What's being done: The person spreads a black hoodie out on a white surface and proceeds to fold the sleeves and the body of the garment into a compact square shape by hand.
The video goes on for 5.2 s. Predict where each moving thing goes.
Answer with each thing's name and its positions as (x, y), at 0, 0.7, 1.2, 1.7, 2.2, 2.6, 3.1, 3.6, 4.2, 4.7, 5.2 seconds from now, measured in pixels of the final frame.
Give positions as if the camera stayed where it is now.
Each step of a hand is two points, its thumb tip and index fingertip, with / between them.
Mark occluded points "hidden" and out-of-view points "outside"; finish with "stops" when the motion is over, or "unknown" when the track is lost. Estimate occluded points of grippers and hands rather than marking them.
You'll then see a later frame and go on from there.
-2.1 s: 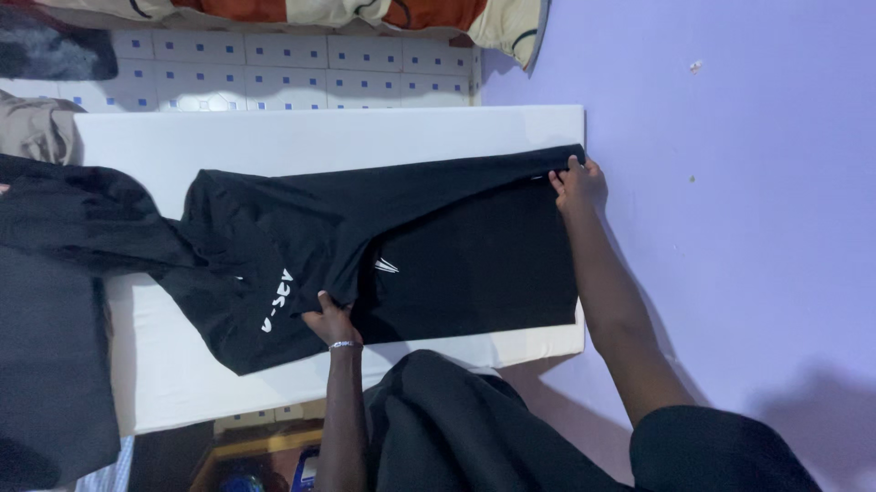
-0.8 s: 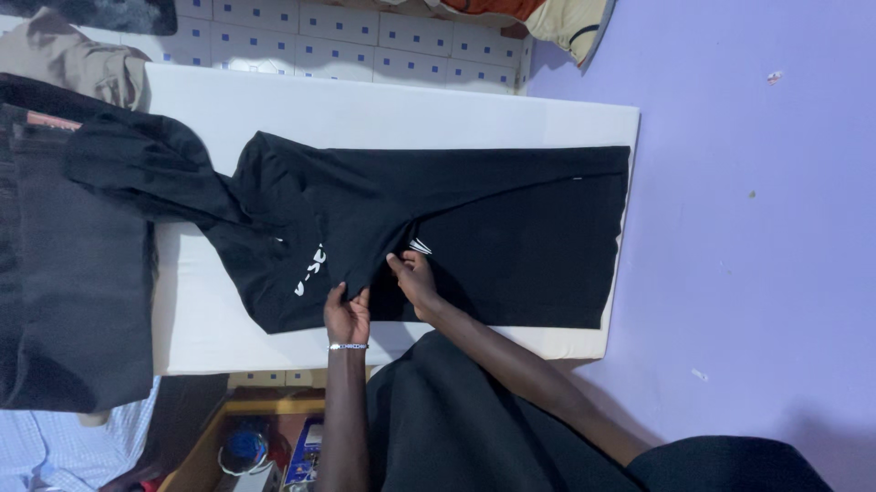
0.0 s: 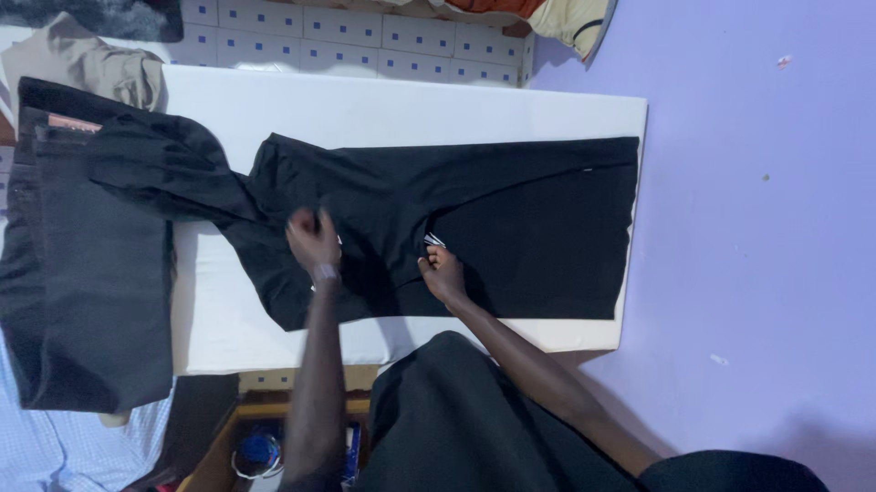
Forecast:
black hoodie: (404, 232) (392, 225) (388, 225) (384, 222) (381, 221) (386, 219) (386, 217) (388, 218) (393, 220) (404, 216) (405, 211)
left hand: (323, 210)/(311, 216) (267, 151)/(257, 151) (355, 190)/(352, 161) (297, 162)/(261, 135) (309, 169)/(290, 145) (285, 162)/(267, 135) (293, 162)/(268, 132) (374, 209)/(360, 171) (435, 198)/(435, 165) (463, 182)/(466, 169) (469, 178)/(482, 146)
right hand: (420, 258)/(423, 251) (415, 257)/(421, 249) (410, 263)/(421, 254) (415, 262)/(428, 249) (355, 291)/(344, 259) (370, 297)/(360, 269) (392, 275)/(394, 265) (426, 260)/(434, 257) (438, 195)/(441, 161) (499, 172)/(509, 143) (580, 150)/(595, 119)

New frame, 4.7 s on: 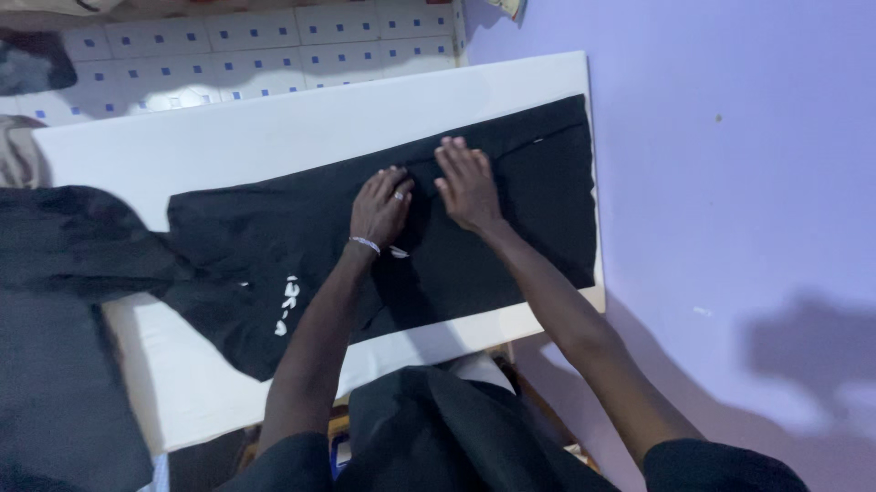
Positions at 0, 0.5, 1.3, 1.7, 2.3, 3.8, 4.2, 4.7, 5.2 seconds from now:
black hoodie: (353, 246) (352, 243) (349, 253) (357, 239) (332, 238) (303, 236) (306, 239) (302, 242) (261, 276)
left hand: (409, 196)/(410, 181) (414, 192)/(420, 155) (402, 205)/(396, 169) (305, 294)/(273, 275) (270, 331)/(233, 311) outside outside outside (77, 357)/(86, 347)
right hand: (445, 177)/(449, 144) (526, 136)/(536, 101) (422, 232)/(425, 194) (339, 287)/(325, 251) (331, 301)/(305, 267) (275, 317)/(261, 284) (282, 319)/(269, 283) (280, 321)/(268, 282) (121, 378)/(136, 323)

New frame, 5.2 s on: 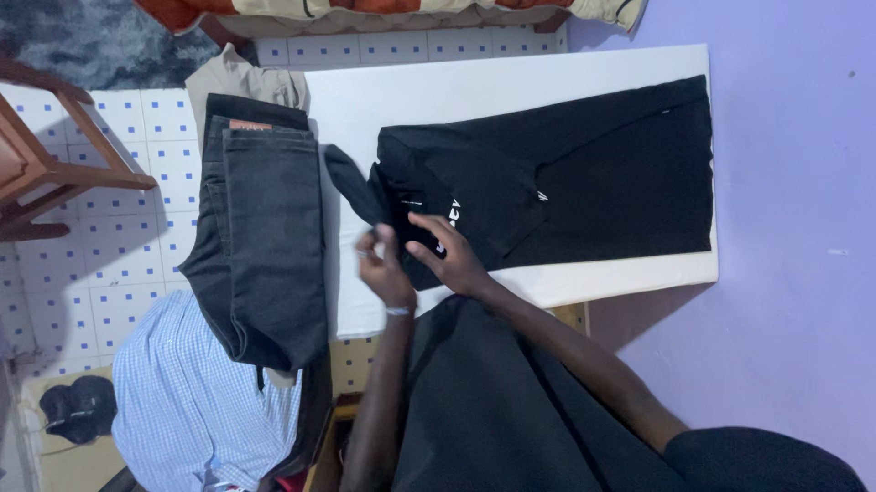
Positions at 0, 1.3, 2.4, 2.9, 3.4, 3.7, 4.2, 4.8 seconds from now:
black hoodie: (527, 184) (530, 179) (526, 192) (524, 188) (539, 185) (555, 182) (567, 188) (566, 187)
left hand: (384, 231)/(382, 229) (358, 236)/(366, 219) (343, 260)/(339, 257) (364, 274)/(360, 270) (465, 279)/(460, 268) (513, 264)/(509, 240) (513, 236)/(512, 223) (497, 224)/(494, 230)
right hand: (414, 249)/(416, 218) (438, 261)/(406, 243) (388, 288)/(390, 271) (464, 204)/(445, 191) (498, 172)/(482, 169) (529, 171)/(522, 155) (551, 154)/(556, 149) (552, 158)/(550, 158)

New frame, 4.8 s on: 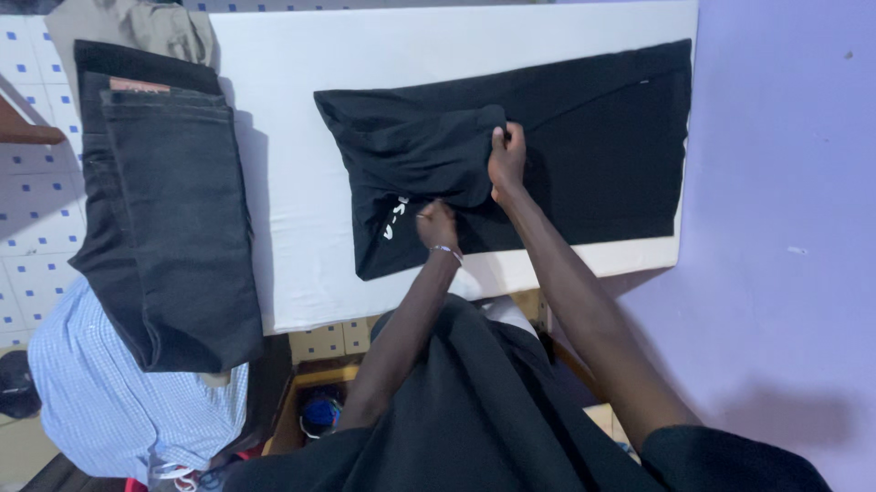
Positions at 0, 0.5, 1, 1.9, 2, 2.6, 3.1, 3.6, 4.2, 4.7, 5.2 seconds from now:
black hoodie: (513, 161) (510, 161) (515, 160) (526, 152) (527, 152) (528, 150) (531, 150) (529, 158) (516, 164) (526, 166) (547, 171)
left hand: (439, 201)/(437, 206) (463, 203)/(461, 199) (468, 212)/(463, 223) (394, 169)/(383, 154) (380, 148)/(362, 121) (377, 117)/(345, 81) (405, 249)/(396, 213) (401, 276)/(397, 239) (457, 216)/(458, 180) (473, 222)/(475, 187) (547, 236)/(541, 200)
right hand: (497, 130)/(496, 128) (490, 140)/(493, 141) (497, 124)/(500, 128) (455, 169)/(469, 136) (447, 172)/(462, 136) (458, 167)/(480, 131) (447, 210)/(454, 175) (457, 242)/(466, 208) (461, 203)/(472, 172) (477, 222)/(489, 190) (557, 250)/(571, 219)

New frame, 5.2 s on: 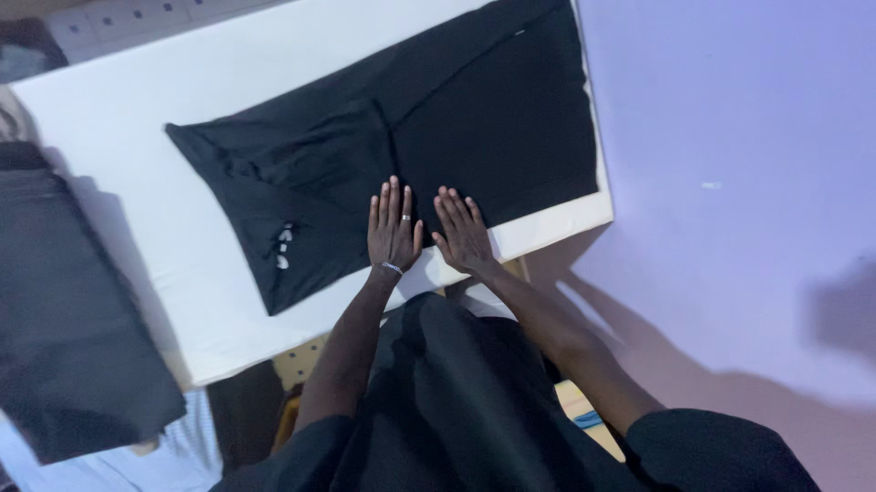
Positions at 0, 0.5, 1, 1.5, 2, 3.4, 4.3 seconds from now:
black hoodie: (400, 153) (414, 160) (402, 164) (409, 159) (415, 162) (406, 158) (423, 150)
left hand: (420, 221)/(402, 186) (506, 209)/(496, 173) (562, 208)/(576, 185) (587, 212)/(586, 179) (592, 193)/(591, 177) (604, 185)/(605, 179) (588, 189)/(591, 179)
right hand: (435, 234)/(439, 198) (558, 189)/(583, 161) (588, 191)/(612, 175) (586, 195)/(586, 196) (596, 161)/(604, 152) outside outside

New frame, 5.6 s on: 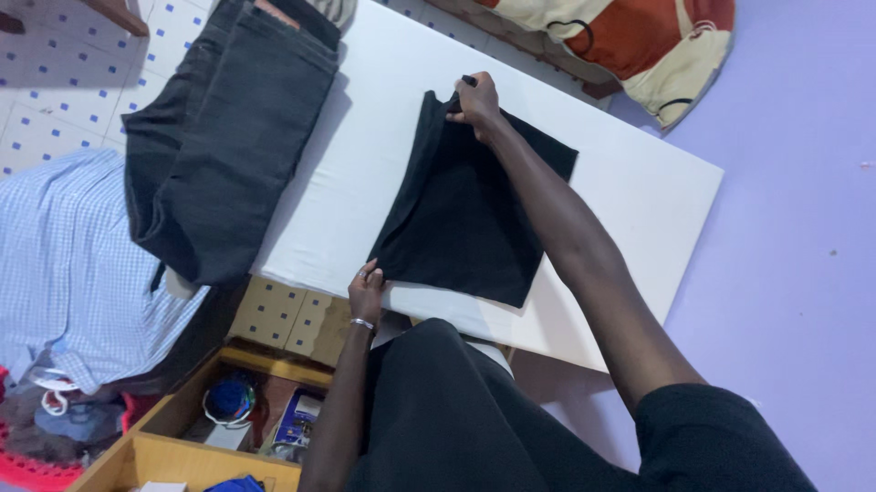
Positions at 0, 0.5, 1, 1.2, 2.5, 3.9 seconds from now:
black hoodie: (472, 208) (467, 199) (482, 207) (484, 213) (482, 238) (484, 225)
left hand: (379, 271)/(377, 261) (374, 261)/(372, 262) (382, 266)/(376, 268) (391, 272)/(374, 266) (387, 285)/(374, 283) (495, 205)/(504, 176)
right hand: (457, 81)/(463, 81) (438, 103)/(439, 103) (525, 261)/(544, 262) (525, 290)/(543, 294) (523, 329)/(530, 332) (510, 203)/(529, 182)

